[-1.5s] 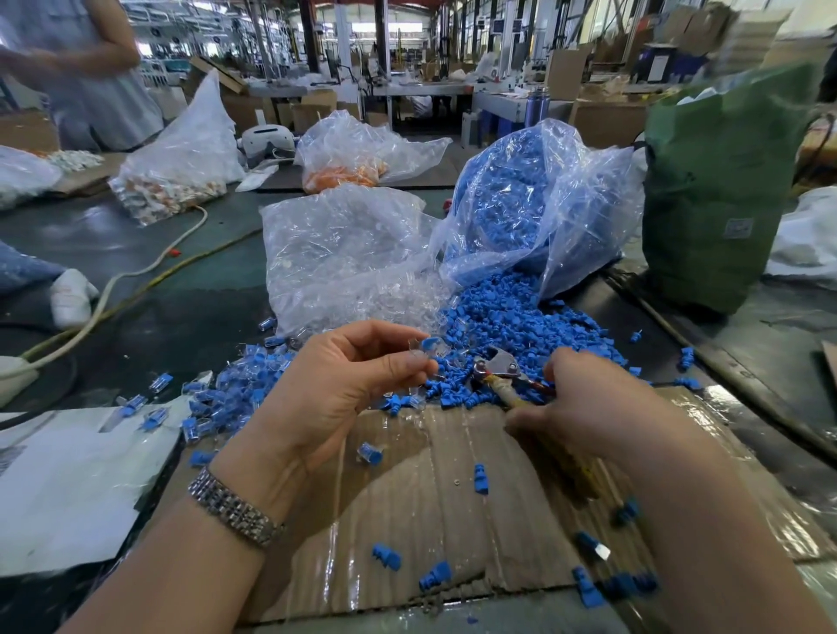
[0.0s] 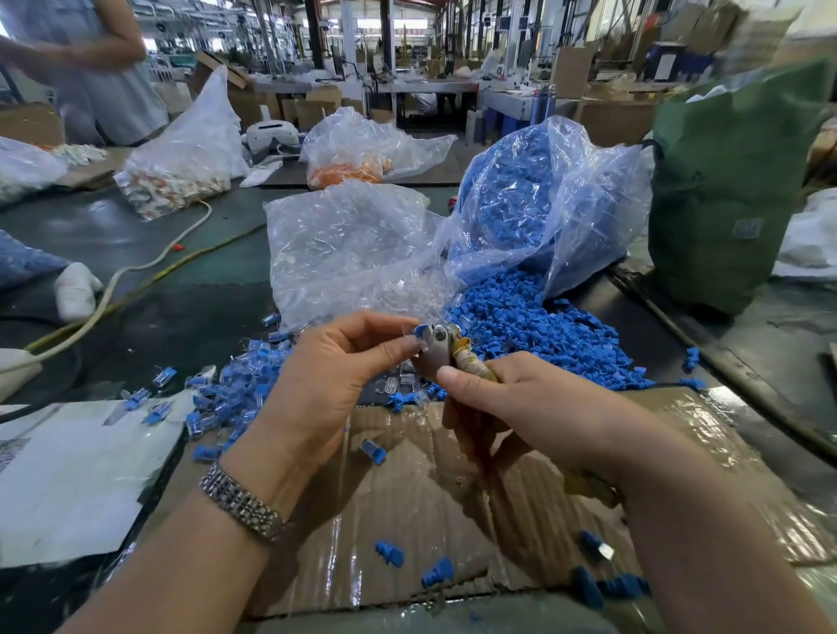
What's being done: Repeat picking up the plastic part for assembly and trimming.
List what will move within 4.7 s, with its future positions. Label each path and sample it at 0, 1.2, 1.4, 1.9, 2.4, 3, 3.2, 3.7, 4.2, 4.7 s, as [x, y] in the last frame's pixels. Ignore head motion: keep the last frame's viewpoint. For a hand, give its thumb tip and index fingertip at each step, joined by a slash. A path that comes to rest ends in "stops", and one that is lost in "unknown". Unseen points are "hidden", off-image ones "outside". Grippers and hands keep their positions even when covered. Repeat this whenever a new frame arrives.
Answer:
cutting pliers with yellow and red handles: [471, 373] [515, 361] [628, 403] [628, 403] [628, 403] [628, 403] [628, 403] [534, 387] [478, 357] [461, 368]
small blue plastic part: hidden hidden hidden [426, 364] [429, 363] [429, 363] [430, 361] [429, 345] [402, 314] [408, 324]
small clear plastic part: hidden hidden hidden [416, 378] [421, 372] [419, 361] [418, 357] [416, 348] [390, 316] [397, 324]
left hand: [412, 347]/[418, 327] [388, 361]/[383, 374] [397, 364]/[394, 374] [421, 373]/[411, 380] [423, 370]/[417, 367] [423, 383]/[437, 365] [421, 380]/[437, 362] [415, 359]/[429, 344] [397, 334]/[407, 310] [402, 338]/[409, 316]
right hand: [438, 370]/[455, 433] [476, 369]/[493, 338] [447, 391]/[432, 381] [432, 364]/[433, 364] [432, 358]/[433, 361] [435, 361]/[436, 368] [435, 357]/[437, 362] [513, 421]/[556, 400] [469, 395]/[461, 416] [443, 391]/[453, 424]

